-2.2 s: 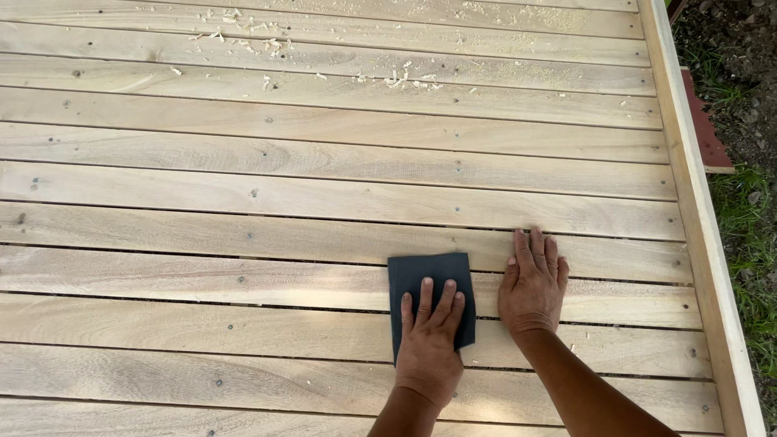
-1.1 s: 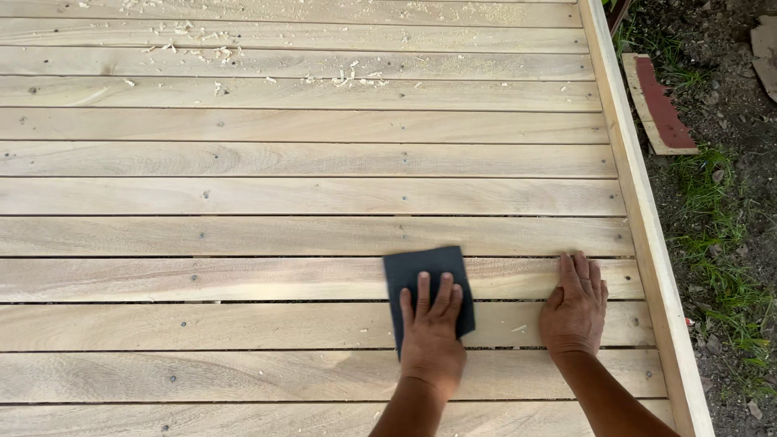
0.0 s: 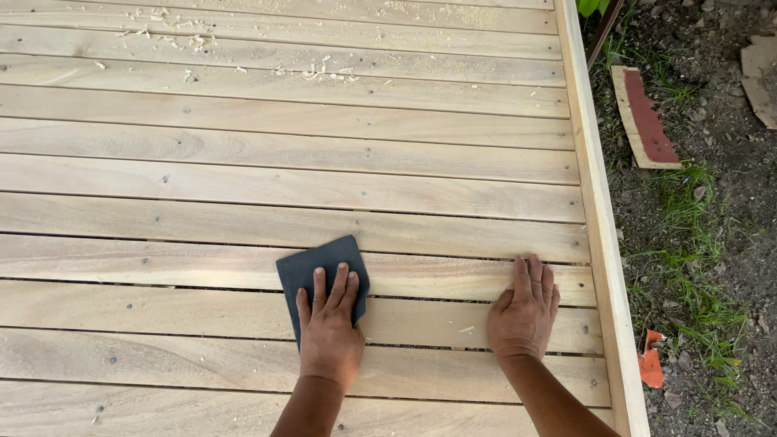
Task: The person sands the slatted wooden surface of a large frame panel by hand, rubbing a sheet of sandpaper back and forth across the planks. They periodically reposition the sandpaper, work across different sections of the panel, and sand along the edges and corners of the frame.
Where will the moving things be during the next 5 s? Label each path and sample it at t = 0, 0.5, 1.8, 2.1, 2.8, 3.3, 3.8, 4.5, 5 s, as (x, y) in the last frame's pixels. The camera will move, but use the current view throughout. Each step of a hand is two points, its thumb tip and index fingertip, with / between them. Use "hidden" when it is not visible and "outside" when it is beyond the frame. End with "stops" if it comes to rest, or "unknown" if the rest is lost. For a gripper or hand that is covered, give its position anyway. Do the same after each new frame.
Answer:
dark gray sandpaper sheet: (323, 288) (318, 258) (322, 291) (343, 251) (374, 287) (262, 257) (217, 266) (332, 270) (336, 271)
left hand: (342, 320)/(348, 273) (348, 289)/(346, 243) (341, 328)/(352, 278) (369, 278)/(371, 231) (383, 319)/(395, 276) (299, 281)/(288, 234) (263, 288)/(252, 241) (371, 290)/(361, 248) (381, 282)/(372, 243)
right hand: (511, 286)/(518, 258) (509, 282)/(518, 255) (510, 284)/(519, 258) (513, 288)/(522, 260) (518, 287)/(527, 261) (519, 288)/(531, 262) (518, 283)/(530, 256) (536, 295)/(523, 267) (574, 287)/(567, 258)

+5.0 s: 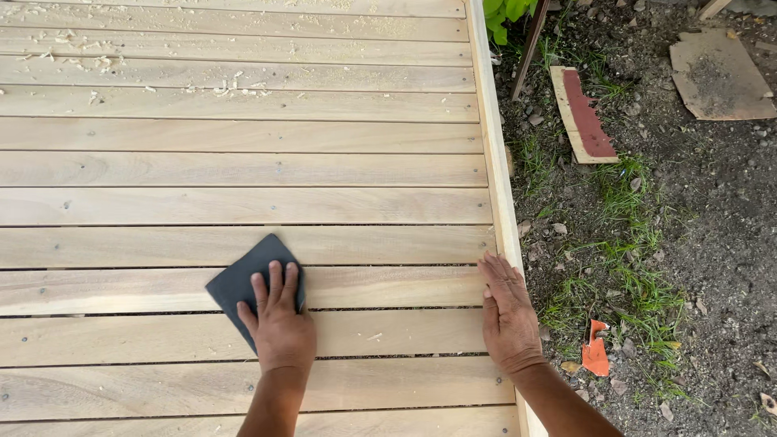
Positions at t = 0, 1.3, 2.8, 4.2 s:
dark gray sandpaper sheet: (257, 291) (277, 283) (271, 285) (241, 305)
left hand: (307, 298)/(295, 260) (324, 293)/(315, 250) (307, 315)/(303, 265) (258, 336)/(271, 291)
right hand: (489, 289)/(482, 261) (508, 286)/(505, 255) (498, 284)/(492, 262) (382, 289)/(412, 261)

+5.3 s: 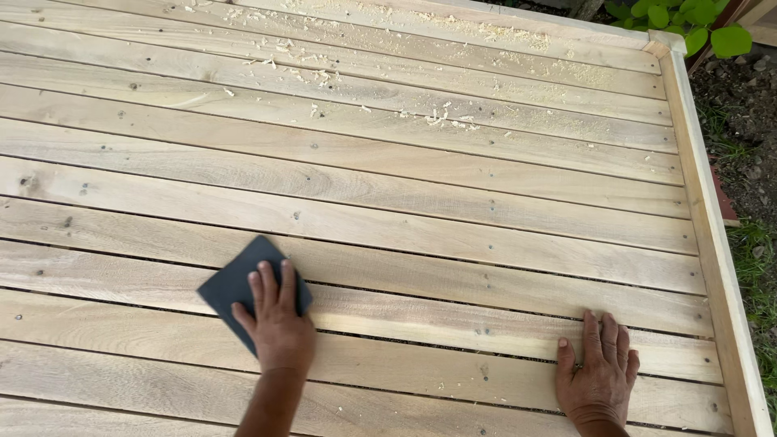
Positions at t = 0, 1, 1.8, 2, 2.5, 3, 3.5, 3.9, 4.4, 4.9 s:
dark gray sandpaper sheet: (254, 294) (455, 361) (374, 348) (316, 346) (332, 335) (464, 350) (426, 355) (228, 324) (458, 333) (455, 317)
left hand: (297, 306)/(285, 257) (471, 400)/(489, 367) (395, 365)/(412, 320) (355, 355)/(348, 307) (361, 350)/(367, 307) (487, 386)/(499, 346) (441, 389)/(457, 343) (275, 327)/(269, 293) (465, 353)/(444, 360) (430, 330)/(422, 330)
right hand: (563, 336)/(590, 310) (559, 332)/(586, 305) (551, 326)/(581, 299) (549, 325)/(579, 299) (551, 324)/(580, 297) (554, 323)/(581, 296) (563, 324)/(586, 296) (572, 326)/(593, 297) (483, 354)/(481, 291) (481, 333)/(494, 336)

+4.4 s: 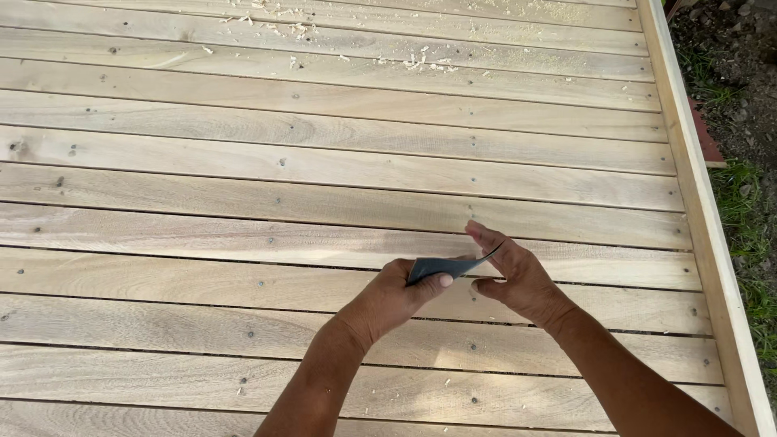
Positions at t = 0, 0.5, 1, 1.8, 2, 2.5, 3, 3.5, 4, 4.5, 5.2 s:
dark gray sandpaper sheet: (447, 266) (445, 257) (422, 255) (424, 260) (436, 262) (479, 265) (382, 258) (425, 259) (515, 270) (522, 268) (554, 274)
left hand: (453, 280)/(435, 295) (420, 268)/(414, 272) (397, 259)/(379, 269) (396, 265)/(387, 271) (410, 270)/(406, 266) (450, 268)/(437, 269) (358, 267)/(345, 277) (397, 268)/(384, 280) (484, 269)/(477, 266) (494, 274)/(489, 274) (520, 277)/(510, 277)
right hand: (473, 288)/(468, 228) (471, 272)/(484, 274) (456, 273)/(471, 277) (453, 274)/(457, 256) (466, 273)/(470, 265) (506, 283)/(519, 281) (423, 275)/(430, 275) (465, 273)/(470, 274) (538, 286)/(551, 281) (547, 281)/(555, 285) (573, 289)/(584, 274)

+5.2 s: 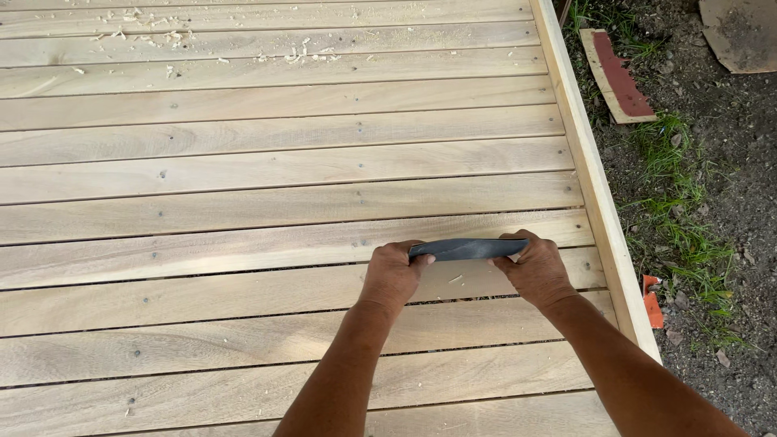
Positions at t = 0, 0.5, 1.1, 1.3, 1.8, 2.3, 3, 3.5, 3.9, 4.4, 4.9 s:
dark gray sandpaper sheet: (469, 249) (469, 253) (354, 195) (360, 212) (252, 235) (360, 250) (272, 262) (291, 270) (225, 266) (85, 292) (40, 306)
left hand: (432, 256)/(425, 258) (433, 259)/(423, 261) (342, 220)/(341, 230) (346, 253)/(354, 226) (278, 271)/(277, 225) (373, 280)/(386, 240) (289, 298)/(296, 254) (302, 299)/(316, 260) (258, 295)/(250, 253) (139, 295)/(121, 265) (100, 305)/(75, 275)
right hand: (490, 261)/(500, 245) (492, 265)/(497, 256) (497, 266)/(483, 248) (467, 260)/(458, 241) (462, 243)/(483, 216) (465, 243)/(492, 214) (474, 246)/(500, 216) (477, 240)/(504, 212) (427, 223)/(467, 194) (314, 233)/(343, 198) (314, 229)/(345, 195)

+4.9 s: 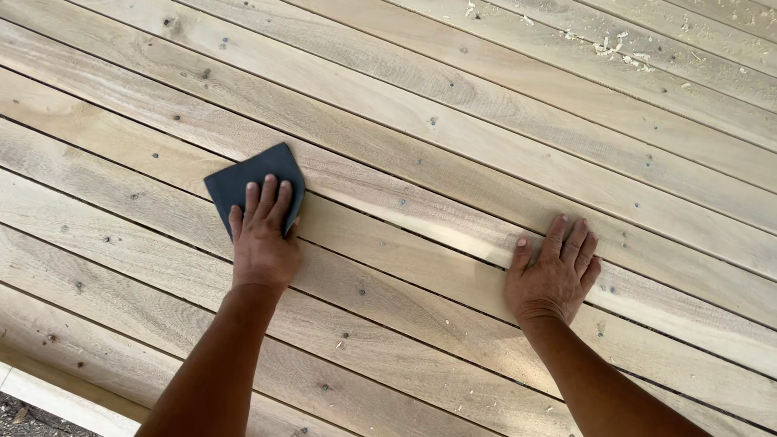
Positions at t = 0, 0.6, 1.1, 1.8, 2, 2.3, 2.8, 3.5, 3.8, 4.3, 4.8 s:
dark gray sandpaper sheet: (255, 194) (245, 198) (353, 235) (305, 218) (490, 296) (379, 247) (545, 317) (507, 317) (526, 308) (533, 313) (528, 281)
left hand: (298, 215)/(290, 177) (281, 228)/(272, 182) (363, 265)/(380, 225) (341, 249)/(336, 204) (487, 328)/(503, 281) (413, 282)/(415, 237) (550, 351)/(577, 310) (522, 354)/(527, 302) (544, 340)/(547, 286) (550, 347)/(555, 295) (546, 318)/(551, 266)
right hand: (524, 238)/(565, 216) (523, 241)/(565, 218) (521, 244)/(564, 220) (532, 244)/(541, 220) (557, 250)/(555, 220) (688, 315)/(681, 278) (743, 369)/(735, 334) (702, 360)/(723, 330) (678, 343)/(727, 322) stops

